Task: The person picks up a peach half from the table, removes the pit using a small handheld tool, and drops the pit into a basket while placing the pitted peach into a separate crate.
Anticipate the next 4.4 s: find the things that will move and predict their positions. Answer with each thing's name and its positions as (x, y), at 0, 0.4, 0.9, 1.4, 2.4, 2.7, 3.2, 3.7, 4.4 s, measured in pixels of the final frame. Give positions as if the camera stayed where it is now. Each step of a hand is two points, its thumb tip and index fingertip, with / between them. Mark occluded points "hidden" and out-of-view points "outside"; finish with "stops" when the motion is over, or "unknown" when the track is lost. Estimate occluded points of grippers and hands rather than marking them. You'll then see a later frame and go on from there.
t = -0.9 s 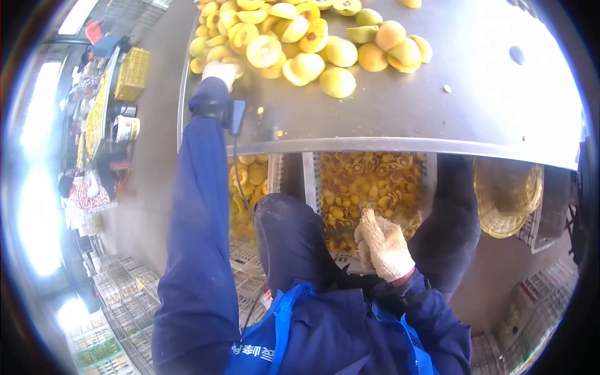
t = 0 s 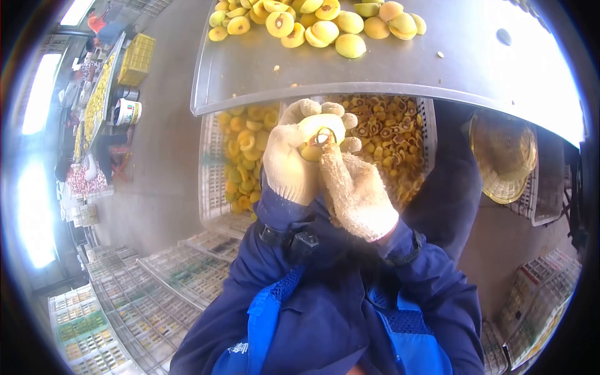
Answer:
yellow peach half: (322, 131) (324, 131) (327, 127) (350, 143) hidden hidden hidden hidden hidden
yellow peach half: (279, 23) (279, 23) (279, 23) (279, 23) (279, 23) (290, 30) (333, 126) (345, 138) (346, 146)
small metal loop pitting tool: (325, 139) (325, 139) (330, 135) (339, 154) (374, 145) (383, 140) (367, 114) (377, 120) (341, 154)
left hand: (296, 121)/(318, 107) (297, 112)/(318, 111) (300, 109)/(322, 105) (343, 120)/(357, 132) (263, 53)/(251, 51) (294, 23)/(286, 22) (323, 128)/(338, 102) (337, 132)/(354, 107) (329, 128)/(345, 125)
right hand: (323, 181)/(320, 164) (325, 160)/(319, 167) (329, 154)/(323, 170) (351, 150)/(354, 189) (381, 151)/(374, 184) (384, 143)/(377, 175) (356, 144)/(347, 138) (369, 144)/(364, 140) (340, 168)/(335, 184)

